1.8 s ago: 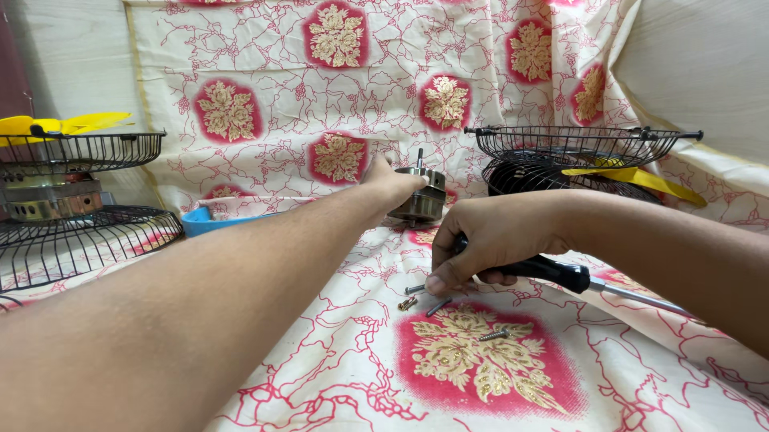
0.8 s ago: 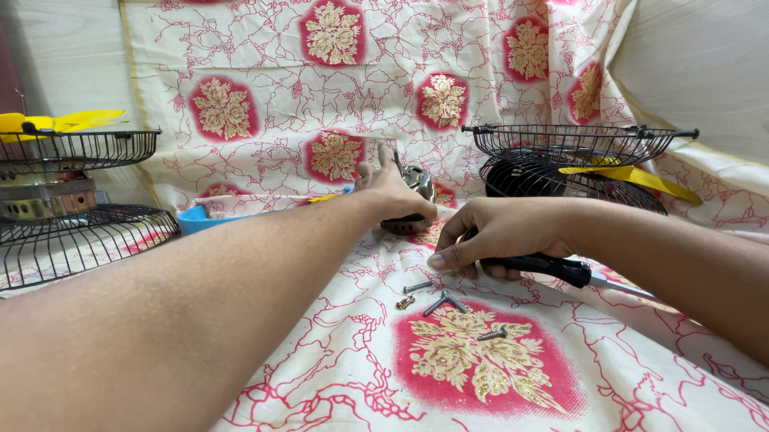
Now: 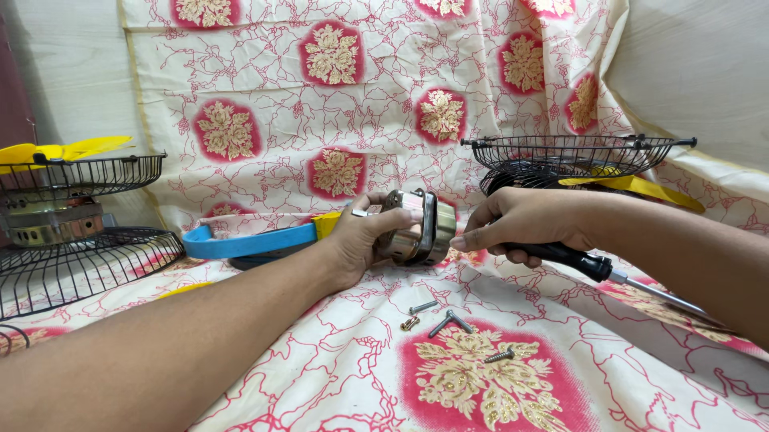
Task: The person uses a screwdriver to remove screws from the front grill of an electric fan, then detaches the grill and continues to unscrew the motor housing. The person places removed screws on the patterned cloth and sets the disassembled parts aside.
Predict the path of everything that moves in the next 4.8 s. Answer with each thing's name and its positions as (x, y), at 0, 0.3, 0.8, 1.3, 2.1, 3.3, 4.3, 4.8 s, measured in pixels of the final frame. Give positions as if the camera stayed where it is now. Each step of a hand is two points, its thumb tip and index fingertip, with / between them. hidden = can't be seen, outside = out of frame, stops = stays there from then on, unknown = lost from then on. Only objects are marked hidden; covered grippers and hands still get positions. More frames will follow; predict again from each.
metal fan motor: (419, 228) (419, 235) (414, 241) (405, 240) stops
black-handled screwdriver: (595, 266) (594, 244) (523, 172) (507, 171) (514, 220) (515, 207) (518, 217) (521, 214)
left hand: (412, 213)/(398, 199) (394, 215)/(396, 206) (382, 231)/(396, 211) (398, 242)/(393, 204) (382, 222)/(383, 208) (380, 219)/(392, 207) stops
right hand: (457, 249)/(484, 258) (496, 202)/(488, 210) (546, 87)/(541, 90) (556, 131)/(578, 104) (539, 193)/(555, 232) (571, 196)/(547, 191) (558, 241)/(550, 213) (576, 213)/(551, 205)

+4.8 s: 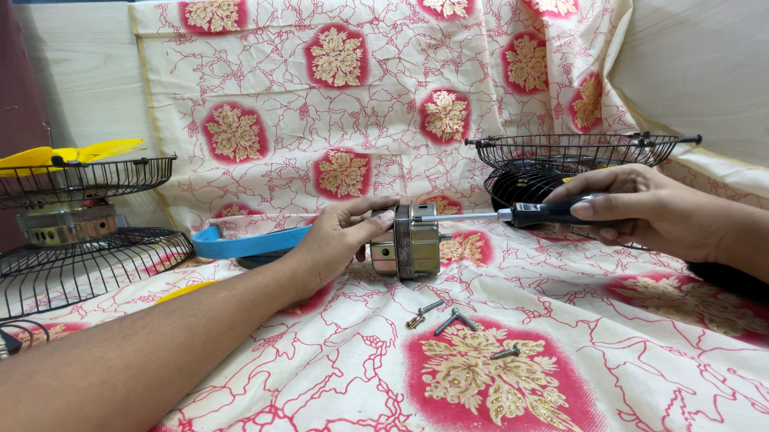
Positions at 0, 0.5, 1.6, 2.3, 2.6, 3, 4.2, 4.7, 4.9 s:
black-handled screwdriver: (524, 214) (524, 208) (518, 198) (522, 193) (521, 203) (521, 193) (517, 201) (517, 204) (519, 197)
right hand: (579, 213)/(554, 205) (583, 199)/(570, 192) (587, 169)/(579, 165) (585, 164)/(582, 133) (594, 161)/(582, 195) (598, 163)/(570, 178) (582, 164)/(555, 178) (585, 155)/(556, 171) (575, 167)/(566, 154)

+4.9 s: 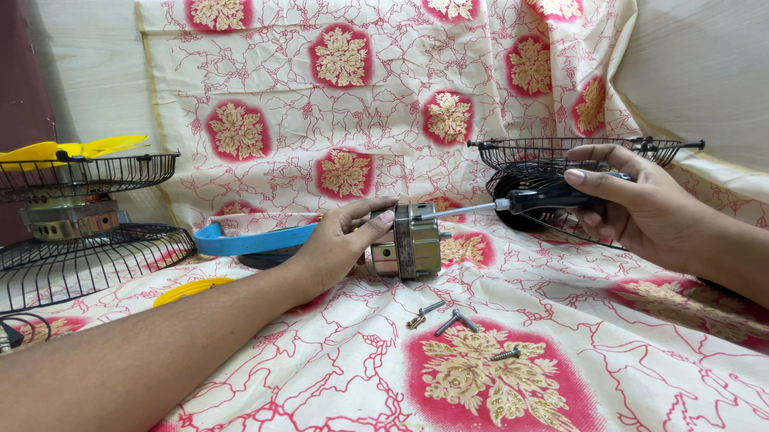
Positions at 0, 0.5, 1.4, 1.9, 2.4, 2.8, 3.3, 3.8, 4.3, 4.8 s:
right hand: (578, 171)/(568, 158) (581, 186)/(572, 155) (587, 157)/(560, 175) (601, 150)/(565, 178) (597, 152)/(561, 180) (597, 156)/(570, 175) (598, 162)/(574, 178) (592, 165)/(569, 176) (587, 168)/(581, 175) (600, 165)/(582, 170)

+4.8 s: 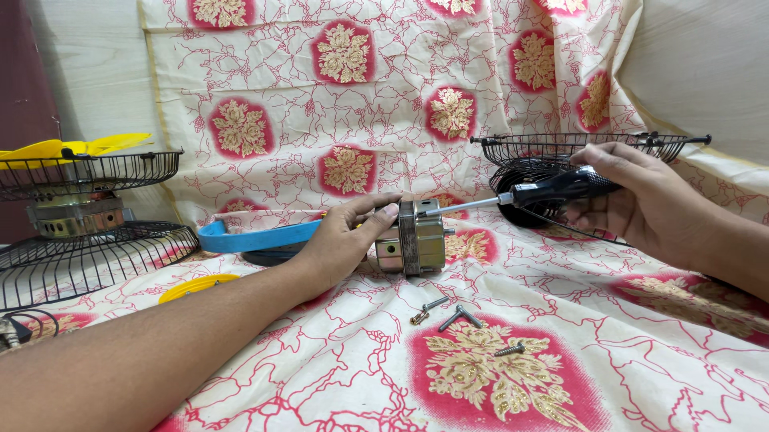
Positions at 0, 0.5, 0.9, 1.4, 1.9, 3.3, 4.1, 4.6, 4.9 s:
right hand: (604, 160)/(587, 166) (600, 162)/(580, 171) (598, 166)/(586, 149) (592, 170)/(580, 147) (595, 175)/(586, 157) (599, 171)/(586, 151) (599, 144)/(569, 167) (603, 145)/(575, 170) (593, 166)/(582, 148)

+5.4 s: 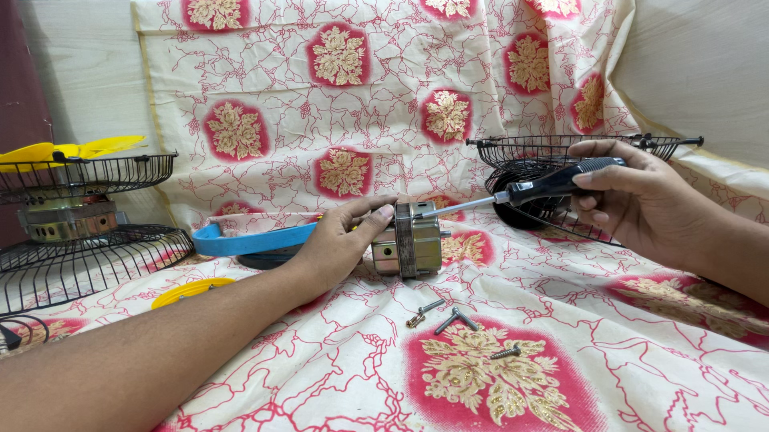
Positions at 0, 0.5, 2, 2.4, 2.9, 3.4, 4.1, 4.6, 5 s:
right hand: (590, 174)/(578, 154) (593, 165)/(577, 158) (578, 163)/(578, 174) (587, 156)/(569, 180) (585, 159)/(566, 181) (583, 158)/(571, 168) (597, 172)/(589, 154) (598, 172)/(586, 155) (591, 160)/(576, 162)

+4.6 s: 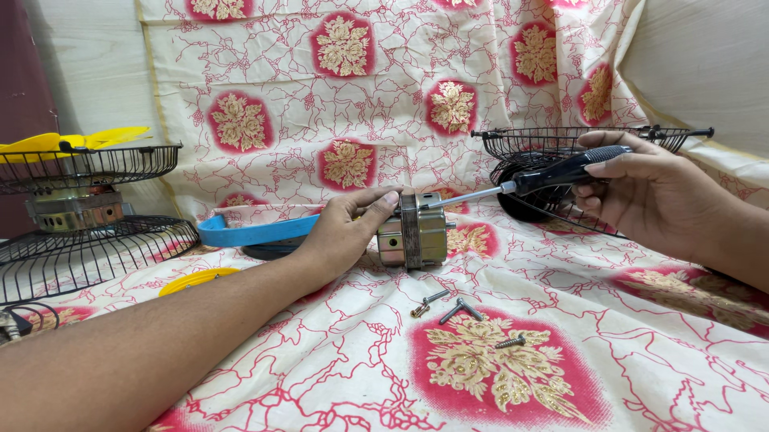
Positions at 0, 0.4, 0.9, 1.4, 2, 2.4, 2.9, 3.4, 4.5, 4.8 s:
right hand: (606, 165)/(594, 147) (599, 153)/(584, 154) (599, 158)/(581, 154) (589, 156)/(580, 148) (603, 157)/(588, 151) (590, 154)/(575, 159) (593, 156)/(577, 150) (592, 156)/(577, 159) (602, 168)/(588, 150) (593, 152)/(570, 173)

